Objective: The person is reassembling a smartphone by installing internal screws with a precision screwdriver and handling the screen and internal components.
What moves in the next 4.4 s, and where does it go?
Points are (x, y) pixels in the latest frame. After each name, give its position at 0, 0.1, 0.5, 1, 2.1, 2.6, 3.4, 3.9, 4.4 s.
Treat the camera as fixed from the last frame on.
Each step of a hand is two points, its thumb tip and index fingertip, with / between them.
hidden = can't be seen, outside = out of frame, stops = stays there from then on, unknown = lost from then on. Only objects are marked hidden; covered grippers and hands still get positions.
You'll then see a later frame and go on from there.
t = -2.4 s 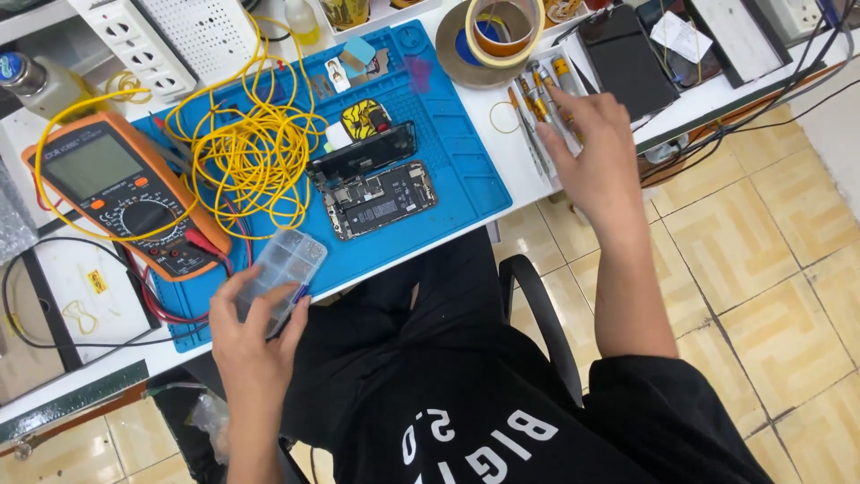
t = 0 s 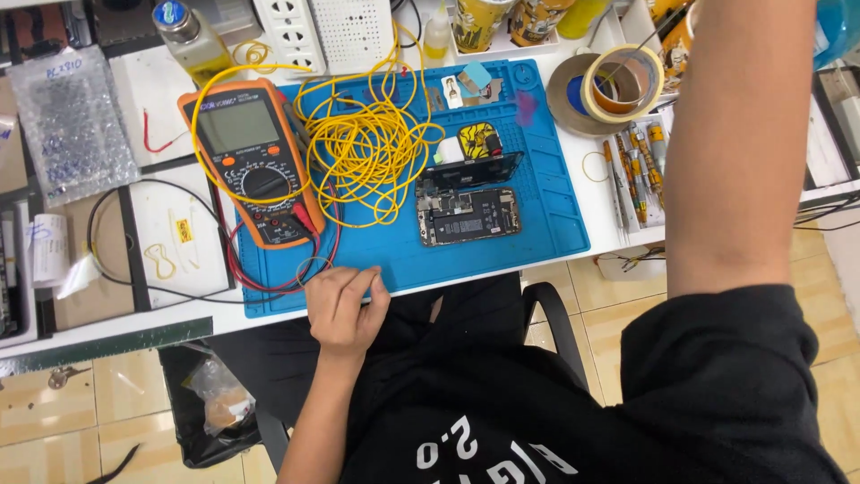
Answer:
sheets of small stickers: hidden hidden (446, 273) (448, 368) (453, 364) (460, 372) (688, 150) hidden hidden
tiny sticker: hidden hidden hidden hidden hidden hidden (407, 319) (394, 286) (439, 287)
left hand: (374, 276)/(379, 273) (373, 287)/(381, 279) (420, 313)/(384, 276) (429, 348)/(418, 319) (461, 358)/(466, 350) (461, 348)/(463, 347) (401, 317)/(403, 319) (396, 289)/(394, 290) (439, 296)/(437, 289)

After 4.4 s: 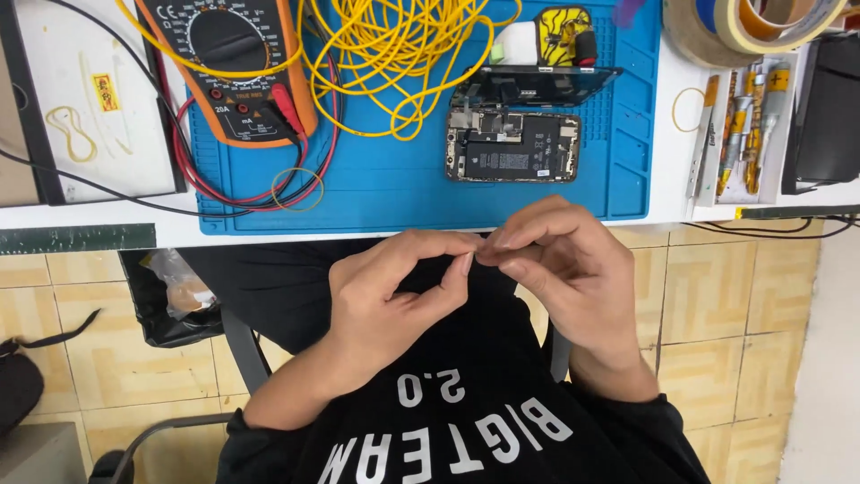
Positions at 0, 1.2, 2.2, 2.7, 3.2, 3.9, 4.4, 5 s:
tiny sticker: (477, 250) (507, 202) (488, 137) (487, 134) (492, 137) (499, 141) stops
left hand: (468, 254)/(469, 248) (458, 215)/(458, 212) (418, 179)/(417, 186) (419, 181)/(420, 187) (441, 186)/(438, 145) (482, 174)/(458, 103) (496, 147)/(502, 64) (505, 123)/(520, 103)
right hand: (505, 258)/(513, 238) (516, 195)/(524, 194) (500, 135)/(497, 138) (497, 135)/(489, 133) (500, 195)/(493, 147) (596, 103)/(610, 71) (598, 118)/(592, 94) (585, 133)/(564, 92)

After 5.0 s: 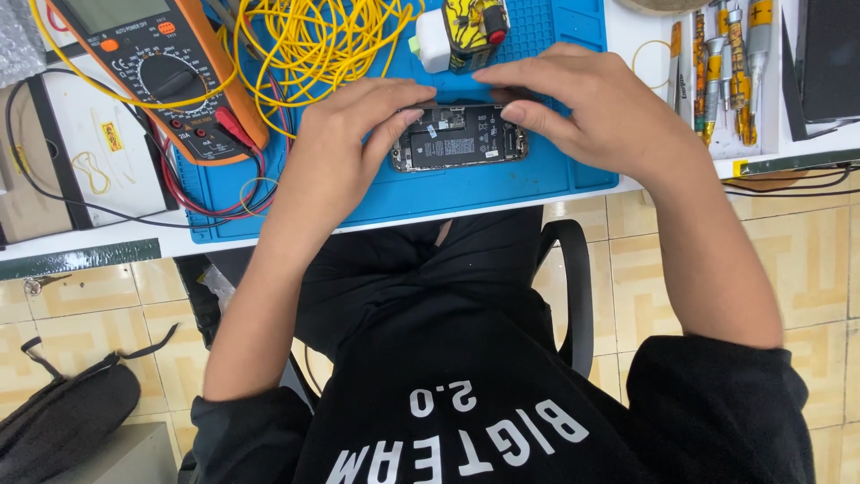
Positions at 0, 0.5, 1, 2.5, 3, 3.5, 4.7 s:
smartphone: (460, 136) (461, 132) (463, 133) (466, 133) (477, 143) (494, 150) (482, 168)
left hand: (412, 115)/(428, 94) (493, 192)/(463, 172) (513, 178)/(467, 142) (406, 190)/(400, 70) (413, 190)/(389, 87) (418, 205)/(364, 103) (391, 154)/(363, 130)
right hand: (510, 113)/(484, 76) (510, 112)/(472, 95) (511, 123)/(474, 106) (502, 164)/(465, 136) (510, 178)/(476, 147) (522, 181)/(495, 146) (496, 179)/(477, 161)

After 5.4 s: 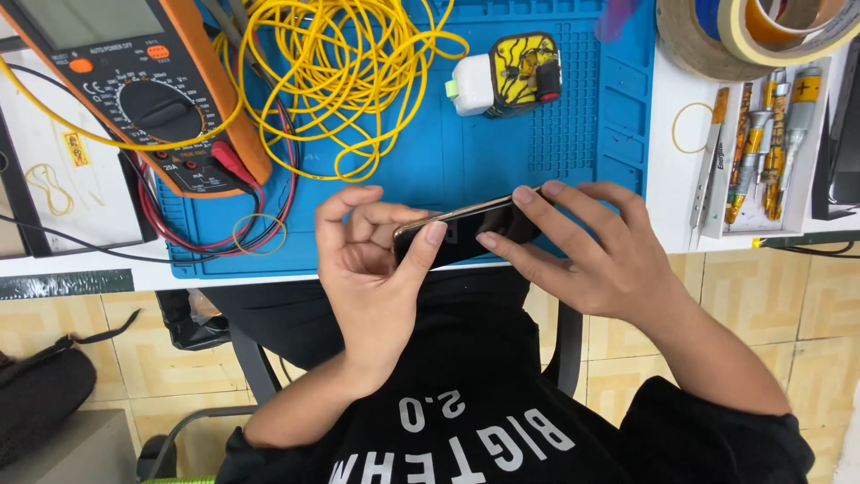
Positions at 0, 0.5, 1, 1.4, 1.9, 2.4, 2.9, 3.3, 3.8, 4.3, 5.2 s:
smartphone: (470, 230) (468, 234) (457, 242) (451, 249) (458, 256) (501, 247) (518, 268) (502, 273) (491, 239) (463, 263) (477, 249)
left hand: (436, 229)/(378, 197) (443, 244)/(373, 220) (442, 255)/(379, 246) (455, 269)/(434, 227) (478, 268)/(471, 244) (451, 275)/(445, 254) (470, 285)/(477, 275) (489, 283)/(489, 265) (445, 250)/(443, 239) (451, 272)/(439, 242) (461, 262)/(468, 242)
right hand: (502, 237)/(484, 234) (513, 261)/(513, 212) (488, 243)/(482, 229) (491, 254)/(490, 241) (481, 260)/(478, 231) (529, 237)/(523, 237) (494, 284)/(513, 224) (512, 269)/(510, 244) (503, 257)/(512, 212) (487, 255)/(480, 248) (493, 248)/(491, 231)

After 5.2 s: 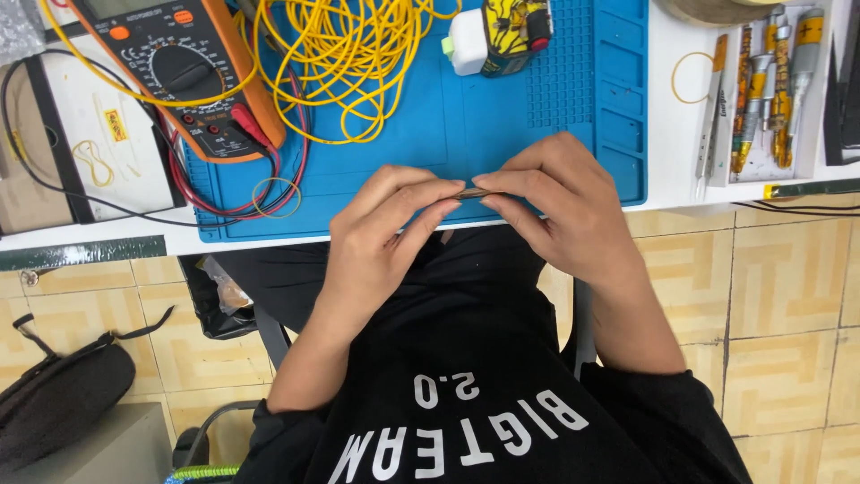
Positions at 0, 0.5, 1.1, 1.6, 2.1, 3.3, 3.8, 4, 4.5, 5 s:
smartphone: (470, 194) (483, 195) (448, 203) (424, 192) (457, 212) (511, 203) (511, 208) (518, 212) (559, 187) (493, 194)
left hand: (454, 206)/(460, 185) (455, 207)/(466, 186) (468, 234)/(436, 164) (417, 201)/(419, 180) (467, 219)/(464, 198) (482, 218)/(493, 198) (498, 228)/(501, 203) (495, 236)/(495, 202) (504, 188)/(506, 165) (483, 207)/(425, 107)
right hand: (487, 196)/(483, 176) (502, 192)/(500, 182) (487, 198)/(486, 188) (458, 192)/(445, 174) (487, 204)/(484, 189) (536, 206)/(525, 191) (511, 213)/(513, 202) (527, 213)/(532, 201) (603, 187)/(620, 170) (527, 207)/(528, 190)

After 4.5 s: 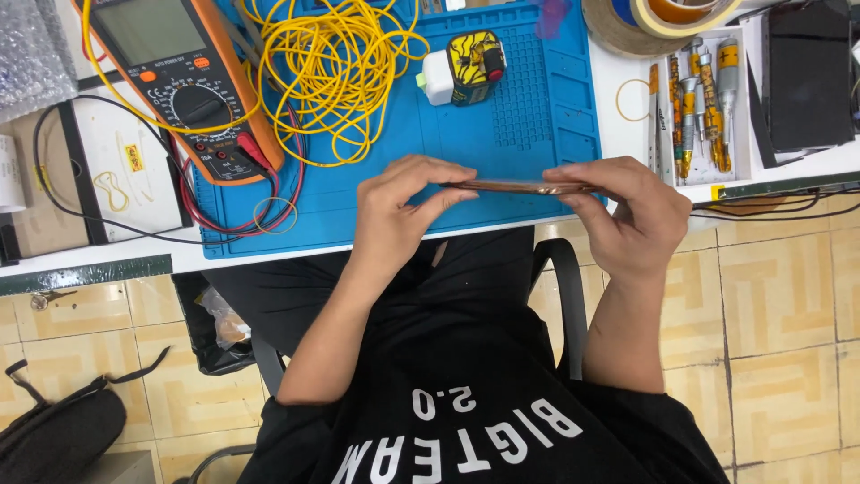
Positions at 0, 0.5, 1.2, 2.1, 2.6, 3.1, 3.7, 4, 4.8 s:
smartphone: (517, 187) (461, 194) (450, 187) (475, 190) (478, 176) (424, 155) (415, 173) stops
left hand: (471, 191)/(471, 169) (452, 205)/(396, 119) (440, 237)/(387, 161) (442, 255)/(400, 193) (423, 260)/(361, 211) (392, 220)/(398, 233) (390, 222)/(396, 224) (393, 227)/(398, 228) (394, 228)/(399, 230)
right hand: (557, 186)/(566, 168) (494, 208)/(492, 191) (483, 150)/(402, 153) (520, 157)/(455, 223) (528, 147)/(456, 184) (471, 119)/(390, 144) (449, 129)/(379, 162) (452, 126)/(379, 160) (456, 133)/(379, 166)

